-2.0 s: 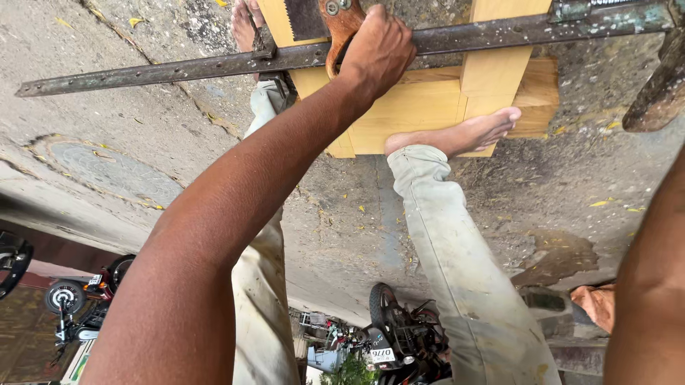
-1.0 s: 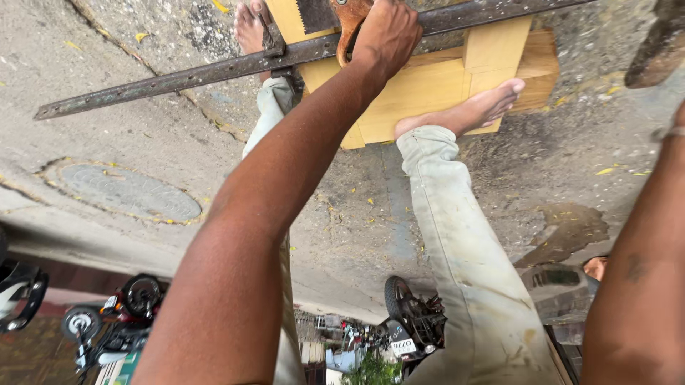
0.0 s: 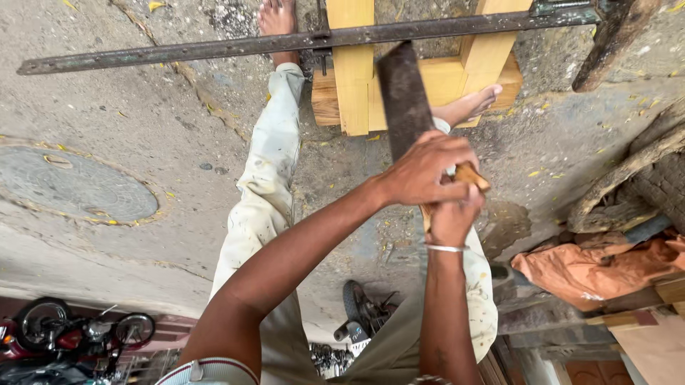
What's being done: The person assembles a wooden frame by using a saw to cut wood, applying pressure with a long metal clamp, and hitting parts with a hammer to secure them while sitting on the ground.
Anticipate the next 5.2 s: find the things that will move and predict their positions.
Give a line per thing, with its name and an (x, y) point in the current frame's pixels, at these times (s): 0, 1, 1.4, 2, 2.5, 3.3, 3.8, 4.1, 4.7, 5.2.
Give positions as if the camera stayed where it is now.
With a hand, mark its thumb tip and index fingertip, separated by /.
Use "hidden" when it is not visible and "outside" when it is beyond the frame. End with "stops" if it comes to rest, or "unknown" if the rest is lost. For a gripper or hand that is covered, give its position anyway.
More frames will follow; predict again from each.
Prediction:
hand saw with wooden handle: (413, 126) (404, 89) (398, 87) (386, 107) (385, 93) (392, 112) (393, 91) (392, 88) (393, 111) (383, 70)
left hand: (475, 189)/(470, 170) (463, 122)/(463, 109) (449, 120)/(449, 115) (439, 148)/(434, 147) (440, 133)/(429, 130) (443, 128)/(441, 130) (443, 118)/(446, 122) (435, 119)/(436, 122) (431, 104)/(428, 106) (428, 94)/(429, 100)
right hand: (447, 171)/(447, 167) (436, 124)/(426, 122) (426, 114)/(426, 112) (416, 130)/(417, 130) (414, 120)/(412, 118) (429, 141)/(434, 136) (424, 119)/(419, 126) (423, 127)/(417, 136) (416, 118)/(411, 123) (420, 118)/(413, 121)

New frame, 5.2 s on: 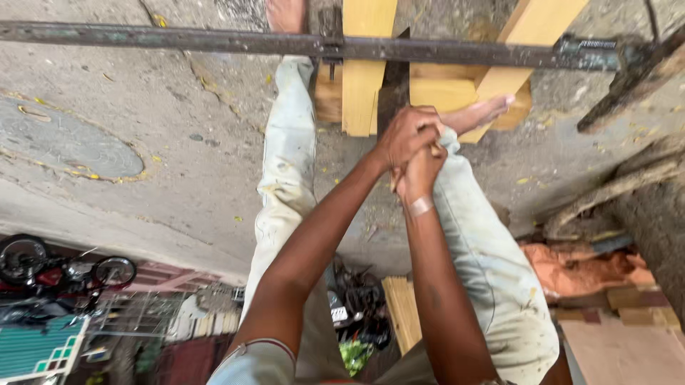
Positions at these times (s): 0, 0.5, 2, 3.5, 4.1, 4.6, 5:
hand saw with wooden handle: (394, 98) (399, 98) (405, 124) (402, 139) (494, 288) (464, 294) (447, 301)
left hand: (435, 137)/(435, 142) (443, 138)/(438, 138) (453, 155)/(447, 159) (453, 176)/(448, 176) (389, 256)/(392, 248) (154, 261)/(145, 260) (284, 318)/(282, 312)
right hand: (423, 149)/(415, 151) (423, 132)/(416, 139) (441, 153)/(427, 155) (435, 173)/(426, 180) (463, 314)/(462, 311) (446, 317)/(447, 325) (444, 312)/(446, 316)

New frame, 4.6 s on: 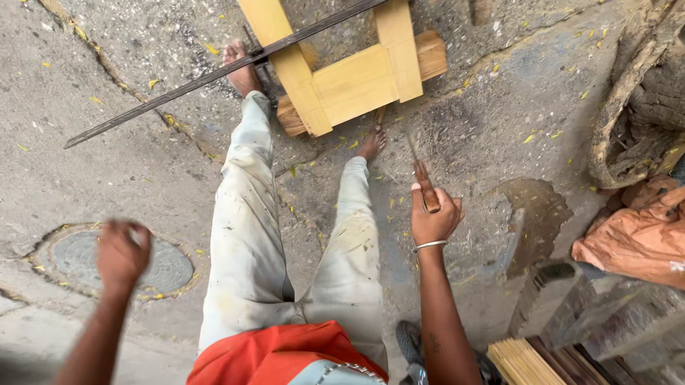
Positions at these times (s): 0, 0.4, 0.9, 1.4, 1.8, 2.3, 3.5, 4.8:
hand saw with wooden handle: (417, 160) (459, 227) (454, 178) (473, 107) (525, 91) (499, 97) (349, 80) (378, 68)
left hand: (145, 225)/(138, 228) (305, 308)/(304, 306) (335, 310)/(339, 311) (345, 264)/(344, 260) (486, 257)/(495, 259) (432, 206)/(429, 203) (358, 68)/(371, 53) (347, 58)/(357, 56)
right hand: (415, 191)/(426, 204) (462, 238)/(470, 245) (459, 198)/(476, 205) (493, 125)/(514, 128) (556, 89)/(560, 84) (541, 103)/(539, 98) (367, 62)/(376, 62) (392, 35)/(392, 25)

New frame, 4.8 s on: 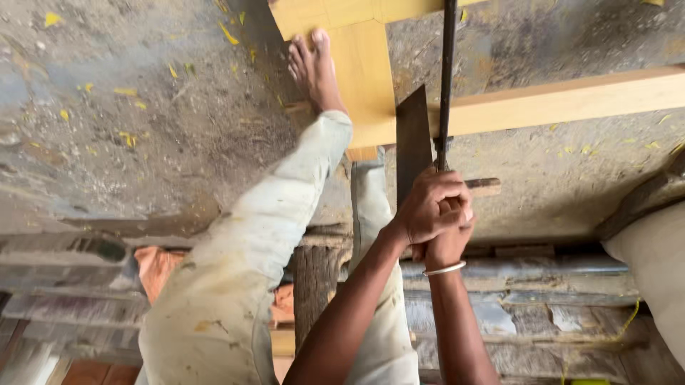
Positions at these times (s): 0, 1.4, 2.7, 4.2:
hand saw with wooden handle: (414, 158) (401, 137) (413, 150) (411, 135)
left hand: (471, 171)/(461, 172) (454, 176)/(441, 175) (464, 211)/(457, 199) (463, 201)/(453, 201)
right hand: (434, 157)/(439, 151) (437, 163)/(425, 177) (442, 177)/(438, 174) (426, 191)/(429, 185)

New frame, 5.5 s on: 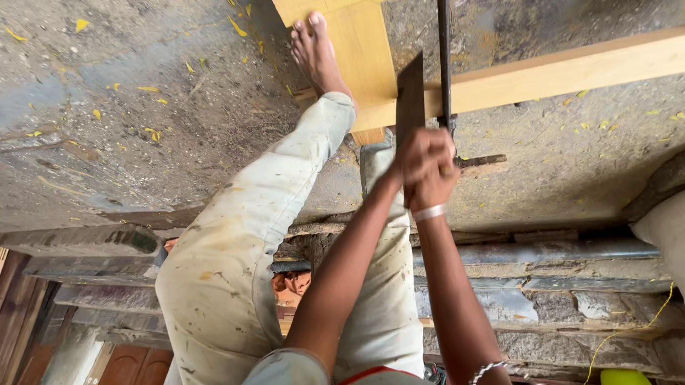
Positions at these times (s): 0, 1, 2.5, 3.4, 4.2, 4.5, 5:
hand saw with wooden handle: (410, 118) (411, 115) (430, 115) (419, 125) (419, 129) (410, 117) (412, 136)
left hand: (457, 156)/(451, 166) (453, 150)/(446, 157) (476, 159)/(460, 167) (461, 138)/(451, 149) (456, 166)/(454, 176) (460, 157)/(450, 170) (448, 157)/(442, 172)
right hand: (438, 154)/(431, 161) (430, 151)/(421, 163) (445, 165)/(442, 166) (438, 152)/(438, 154) (438, 162)/(435, 175) (436, 152)/(433, 151) (433, 167)/(425, 175)

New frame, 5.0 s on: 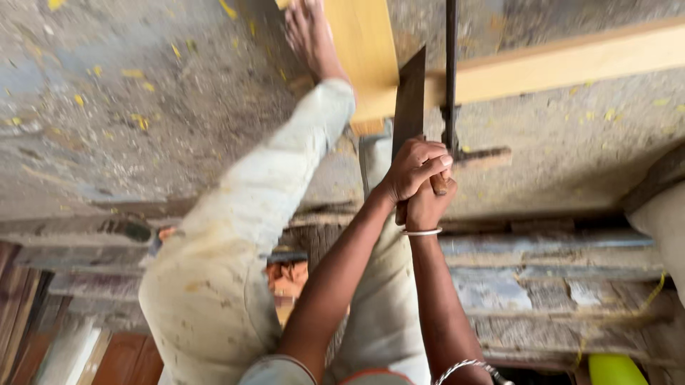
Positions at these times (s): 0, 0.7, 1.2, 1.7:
hand saw with wooden handle: (409, 120) (412, 103) (406, 99) (412, 96)
left hand: (449, 143)/(440, 158) (477, 149)/(462, 155) (464, 142)/(448, 149) (476, 143)/(459, 147)
right hand: (431, 152)/(422, 161) (445, 163)/(447, 161) (446, 137)/(431, 149) (450, 142)/(451, 147)

